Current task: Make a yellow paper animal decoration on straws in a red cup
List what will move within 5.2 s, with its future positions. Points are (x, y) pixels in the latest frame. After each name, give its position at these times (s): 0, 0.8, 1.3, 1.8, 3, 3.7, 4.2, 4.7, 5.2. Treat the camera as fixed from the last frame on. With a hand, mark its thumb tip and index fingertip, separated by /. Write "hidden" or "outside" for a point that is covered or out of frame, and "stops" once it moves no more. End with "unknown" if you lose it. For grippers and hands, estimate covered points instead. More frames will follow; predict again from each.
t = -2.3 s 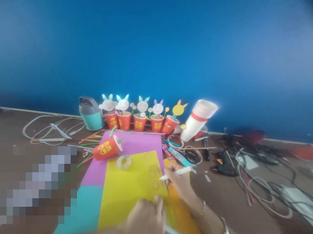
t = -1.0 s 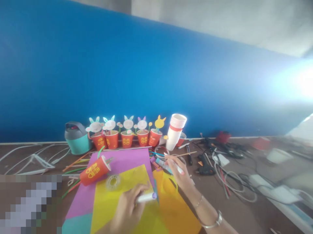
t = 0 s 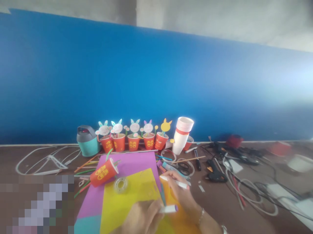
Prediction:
yellow paper sheet: (131, 204) (130, 210) (129, 211) (130, 212) stops
white marker with red end: (172, 174) (168, 170) (163, 175) (164, 175) (164, 176) (164, 175) (165, 175) (166, 175) (167, 174)
white marker with purple end: (167, 209) (167, 222) (164, 219) stops
left hand: (157, 214)/(161, 213) (152, 222)/(157, 206) (151, 221)/(155, 203) stops

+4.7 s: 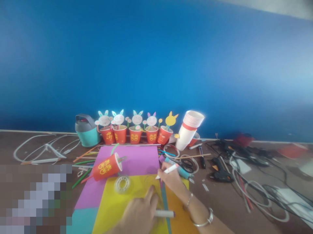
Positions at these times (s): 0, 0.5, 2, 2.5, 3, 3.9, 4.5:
white marker with red end: (168, 171) (169, 170) (168, 171) (172, 167) (162, 171) stops
left hand: (149, 214)/(156, 198) (148, 216)/(156, 200) (152, 216)/(156, 200) (150, 213)/(151, 206) (150, 214)/(153, 199) stops
right hand: (159, 170)/(163, 174) (161, 169)/(164, 173) (160, 171)/(164, 173) (161, 161)/(167, 169) (153, 169)/(158, 173) stops

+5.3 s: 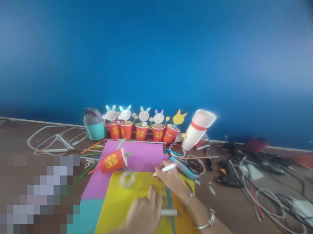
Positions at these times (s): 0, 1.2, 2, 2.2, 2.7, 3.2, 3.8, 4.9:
yellow paper sheet: (134, 203) (135, 204) (134, 204) (135, 204) (133, 205) (133, 202) (137, 195) (141, 196)
white marker with red end: (165, 170) (165, 170) (165, 170) (170, 165) (182, 159) (187, 166) (185, 175) (193, 172)
white marker with purple end: (168, 213) (168, 212) (168, 213) (168, 213) (175, 228) (172, 220) (168, 204) (173, 161)
left hand: (155, 210)/(157, 197) (155, 210)/(158, 197) (155, 209)/(158, 197) (157, 212)/(158, 198) (162, 220)/(162, 215) (158, 219)/(164, 203) (160, 206)/(166, 205) (167, 168)/(174, 169)
right hand: (157, 167)/(161, 173) (156, 169)/(160, 174) (154, 168)/(159, 173) (160, 161)/(165, 168) (172, 154)/(177, 162) (184, 158)/(179, 162) (183, 165)/(181, 177) (190, 168)/(189, 175)

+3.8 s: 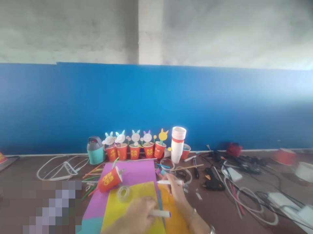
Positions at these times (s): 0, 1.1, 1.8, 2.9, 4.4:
yellow paper sheet: (131, 208) (136, 209) (136, 209) (136, 209) (134, 216)
white marker with red end: (171, 183) (175, 174) (173, 173) (165, 175) (161, 187)
white marker with purple end: (160, 213) (162, 171) (163, 170) (162, 182) (167, 196)
left hand: (152, 214)/(157, 214) (158, 181)/(164, 180) (159, 179)/(162, 180) (156, 184)/(162, 186) (146, 189)/(145, 188)
right hand: (166, 172)/(167, 184) (174, 175)/(174, 182) (171, 170)/(170, 179) (167, 183)/(160, 181) (180, 177)/(172, 166)

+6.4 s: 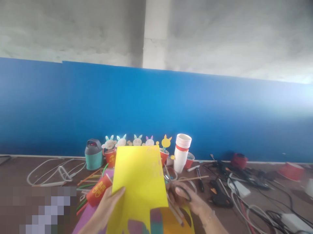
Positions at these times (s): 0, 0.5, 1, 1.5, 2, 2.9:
yellow paper sheet: (138, 190) (138, 197) (137, 197) (138, 197) (139, 196) (139, 194)
black-handled scissors: (175, 186) (168, 200) (168, 201) (168, 200) (167, 197) (167, 196)

